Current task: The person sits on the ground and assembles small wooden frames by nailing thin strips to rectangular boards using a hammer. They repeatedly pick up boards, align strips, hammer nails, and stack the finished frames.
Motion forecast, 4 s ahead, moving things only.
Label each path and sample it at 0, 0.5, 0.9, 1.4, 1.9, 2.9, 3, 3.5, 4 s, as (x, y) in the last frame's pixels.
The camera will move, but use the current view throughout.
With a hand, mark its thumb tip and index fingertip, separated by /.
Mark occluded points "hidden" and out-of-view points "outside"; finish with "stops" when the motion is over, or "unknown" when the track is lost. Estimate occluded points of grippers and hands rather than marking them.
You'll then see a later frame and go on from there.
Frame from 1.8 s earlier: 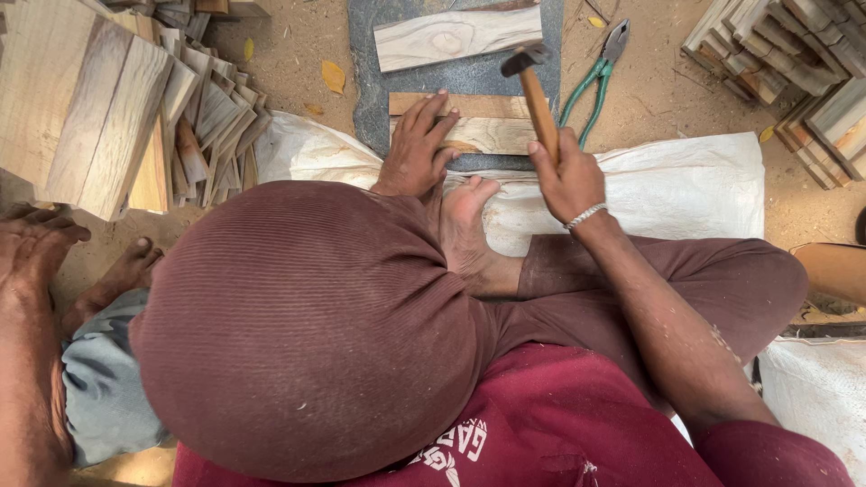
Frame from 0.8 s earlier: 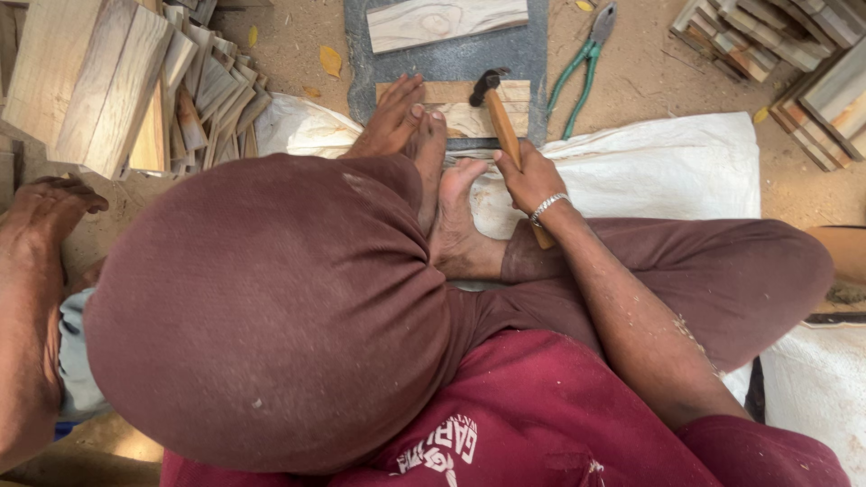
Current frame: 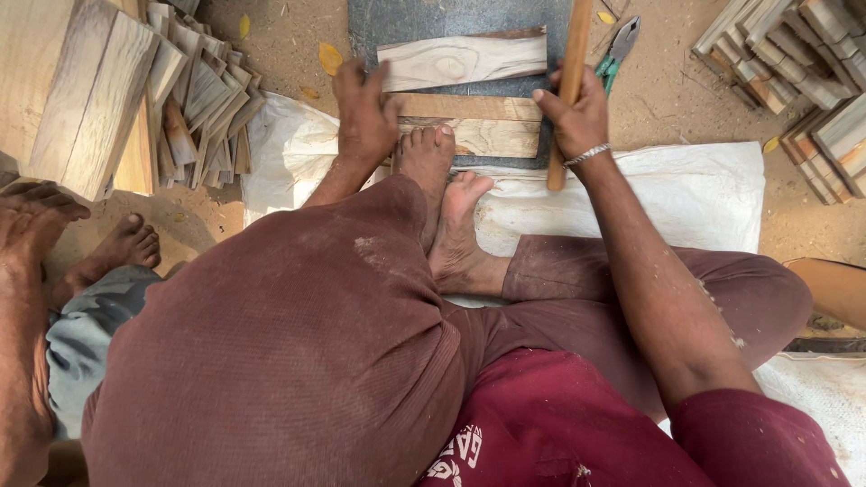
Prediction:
claw hammer with wooden handle: (572, 68) (552, 71) (566, 59) (543, 16) (602, 49) (774, 146) (564, 103) (596, 138) (642, 73)
wooden board with brown strip attached: (468, 126) (459, 123) (463, 124) (463, 124) (463, 124) (493, 96) (487, 95) (486, 65) (524, 64)
whitish board with swirled grain: (463, 61) (455, 63) (451, 66) (466, 74) (473, 66) (498, 77) (491, 78) (496, 39) (538, 31)
left hand: (403, 105)/(398, 72) (391, 103)/(380, 79) (394, 89)/(380, 52) (434, 81)/(418, 34) (437, 84)/(430, 37) (415, 100)/(428, 77) (417, 94)/(428, 76) (425, 65)/(425, 32) (515, 41)/(502, 26)
right hand: (533, 96)/(550, 77) (520, 111)/(539, 93) (532, 97)/(547, 84) (565, 1)/outside (565, 5)/(574, 13) (609, 159)/(630, 139) (574, 162)/(596, 147) (563, 191)/(574, 187) (608, 147)/(605, 138)

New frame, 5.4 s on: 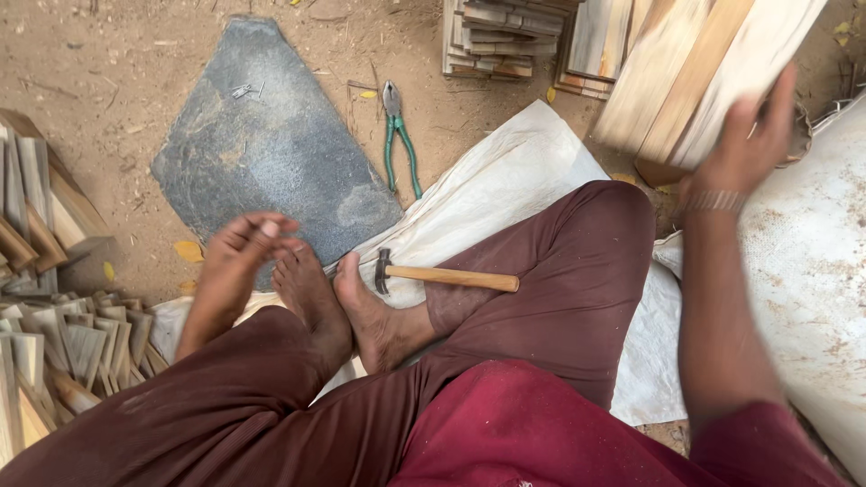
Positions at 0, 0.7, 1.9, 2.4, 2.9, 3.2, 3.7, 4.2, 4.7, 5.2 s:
wooden board with brown strip attached: (666, 70) hidden hidden hidden hidden hidden (530, 76) stops
whitish board with swirled grain: (747, 74) hidden hidden hidden hidden hidden (569, 69) stops
pale yellowish wooden board: hidden hidden hidden hidden outside (3, 218) (176, 200) (225, 223) (234, 199) (246, 215)
greyish grained wooden board: hidden hidden hidden hidden hidden (45, 219) (245, 188) (343, 187) (301, 216) (284, 257)
thin tan wooden strip: hidden hidden hidden hidden (205, 219) (205, 219) (205, 219) (205, 219) (236, 215) (254, 239)
left hand: (269, 225)/(280, 218) (283, 326)/(291, 321) outside unknown
right hand: (735, 96)/(775, 65) (572, 95)/(574, 83) outside outside (5, 220)/(10, 168) (156, 232)/(154, 179) (312, 234)/(321, 184) (377, 238)/(392, 205) (331, 266)/(347, 239) (355, 205)/(346, 145)

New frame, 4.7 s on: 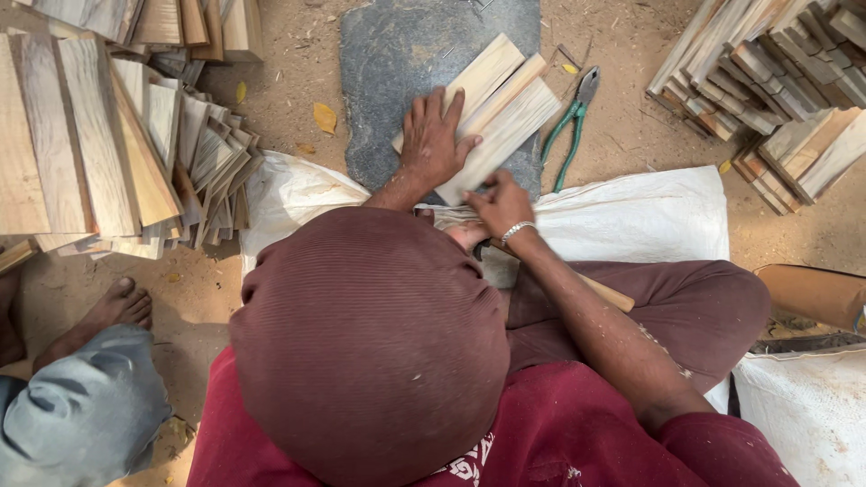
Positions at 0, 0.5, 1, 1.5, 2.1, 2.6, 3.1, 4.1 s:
claw hammer with wooden handle: (589, 285) (589, 285) (589, 285) (589, 285) (589, 285) (589, 285) (589, 218) (557, 217)
pale yellowish wooden board: (467, 88) (462, 110) (463, 104) stops
greyish grained wooden board: (501, 141) (467, 166) (467, 160) (464, 157) (479, 154) (475, 158) (475, 158) (466, 158)
thin tan wooden strip: (492, 106) (479, 135) (470, 131) stops
left hand: (474, 145)/(460, 92) (430, 201)/(404, 113) (434, 187)/(406, 111) (430, 178)/(387, 114) (413, 141)/(398, 120) (452, 61)/(448, 53) (445, 127)/(451, 128) (466, 150)/(466, 151)
right hand: (464, 199)/(488, 184) (528, 160)/(564, 103) (517, 156)/(541, 100) (525, 156)/(545, 110) (527, 162)/(539, 141) (527, 212)/(539, 188) (556, 259)/(560, 240) (540, 219)/(545, 193)

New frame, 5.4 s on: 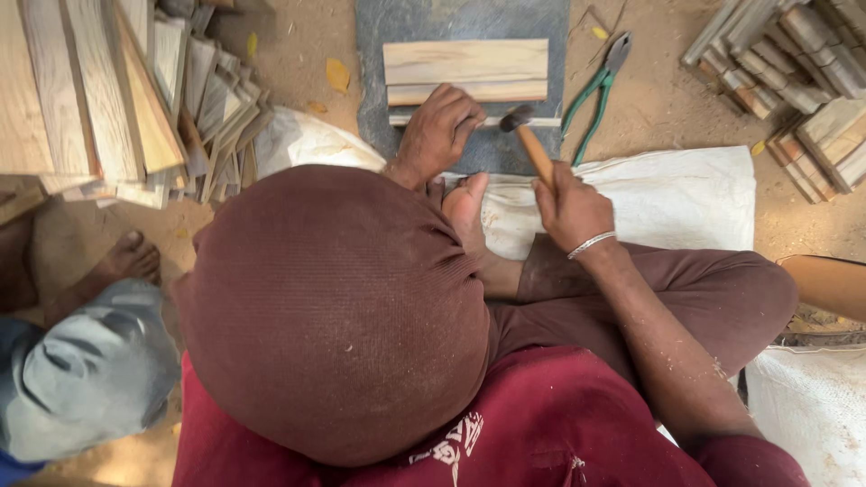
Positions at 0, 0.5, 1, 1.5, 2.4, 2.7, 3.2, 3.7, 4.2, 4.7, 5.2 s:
claw hammer with wooden handle: (537, 160) (529, 142) (527, 155) (537, 142) (547, 120) (549, 117) (549, 119) (580, 106) (542, 62) (576, 66) (713, 72)
pale yellowish wooden board: (465, 61) (465, 61) (465, 61) (465, 61) (465, 61) (465, 61) (465, 61) (480, 21) (467, 20) stops
greyish grained wooden board: (476, 122) (473, 121) (472, 122) (473, 149) (468, 134) (471, 134) (474, 138) (466, 139) (474, 130) (472, 142) (485, 73)
thin tan wooden strip: (474, 92) (474, 92) (474, 92) (474, 92) (469, 95) (470, 96) (471, 101) (474, 100) (468, 89) (470, 105) (486, 58)
left hand: (476, 124)/(477, 115) (470, 125)/(470, 101) (471, 126)/(468, 105) (473, 161)/(466, 132) (420, 124)/(397, 89) (423, 126)/(397, 86) (424, 128)/(401, 96) (431, 55)/(430, 31) (464, 148)/(465, 115) (459, 162)/(461, 112) (411, 93)/(424, 73)
right hand: (534, 181)/(550, 170) (529, 174)/(545, 167) (528, 173)/(546, 158) (528, 167)/(545, 158) (526, 138)/(547, 118) (526, 136)/(548, 113) (526, 138)/(549, 113) (562, 123)/(575, 110) (555, 40)/(563, 32) (552, 96)/(559, 80) (615, 140)/(626, 99)

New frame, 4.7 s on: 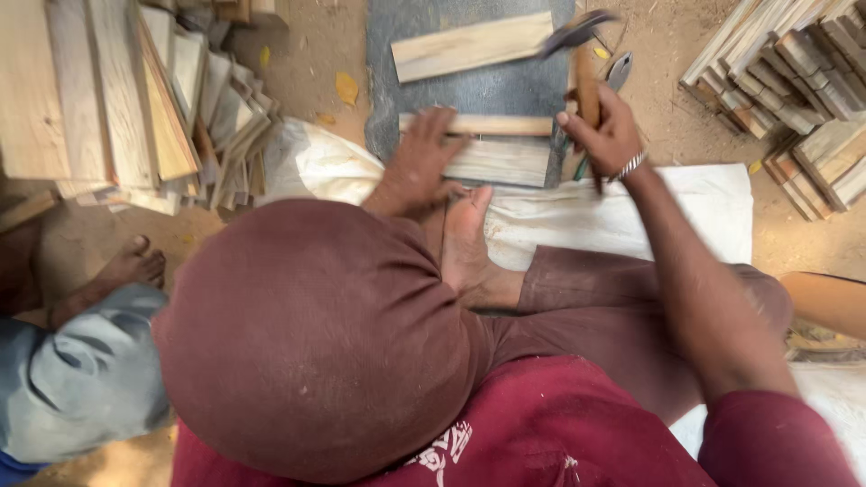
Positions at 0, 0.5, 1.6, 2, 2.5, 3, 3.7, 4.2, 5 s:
claw hammer with wooden handle: (586, 88) (723, 104) (530, 123) (570, 140) (544, 144) (571, 129) (691, 188) (555, 155) (543, 161)
greyish grained wooden board: (480, 161) (494, 93) (484, 105) (483, 133) (488, 127) (485, 108) (505, 131) (494, 138) (494, 138)
thin tan wooden strip: (479, 124) (496, 78) (484, 93) (477, 109) (488, 117) (485, 103) (505, 124) (494, 132) (494, 132)
left hand: (466, 181)/(469, 132) (420, 113)/(433, 94) (426, 116)/(438, 100) (437, 156)/(447, 126) (425, 143)/(435, 117) (424, 124)/(434, 109) (450, 134)/(451, 124) (456, 108)/(451, 94) outside
right hand: (561, 118)/(568, 101) (623, 168)/(635, 127) (550, 153)/(561, 140) (552, 174)/(562, 169) (538, 173)/(550, 166) (552, 174)/(569, 170) (604, 201)/(618, 180) (551, 193)/(572, 189) (549, 225)/(559, 212)

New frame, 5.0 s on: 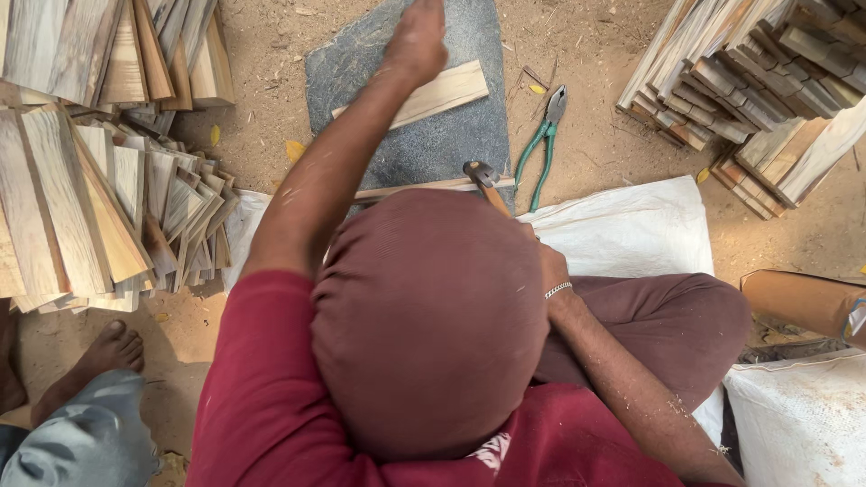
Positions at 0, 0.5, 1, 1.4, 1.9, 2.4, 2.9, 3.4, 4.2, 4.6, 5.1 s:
claw hammer with wooden handle: (494, 198) (497, 195) (503, 193) (506, 192) (504, 191) (514, 194) (485, 208) (522, 201) (519, 204) (510, 181) (468, 174)
thin tan wooden strip: (436, 185) (432, 178) (436, 174) (438, 173) (437, 171) (435, 173) (429, 173) (430, 176) (427, 174) (429, 153) (431, 160)
left hand: (427, 41)/(436, 22) (421, 167)/(423, 165) (430, 168)/(426, 171) (426, 159)/(432, 159) (435, 164)/(434, 168) (438, 166)/(436, 167) (435, 169)/(432, 169) (430, 166)/(430, 168) (431, 173)/(424, 153) (430, 177)/(426, 145) (428, 203)/(422, 166)
right hand: (507, 257)/(515, 245) (496, 231)/(516, 224) (502, 228)/(522, 226) (502, 228)/(523, 227) (502, 228)/(522, 226) (508, 230)/(520, 230) (499, 245)/(516, 241) (504, 241)/(521, 239) (501, 238)/(514, 229) (506, 224)/(524, 224) (468, 200)/(487, 201)

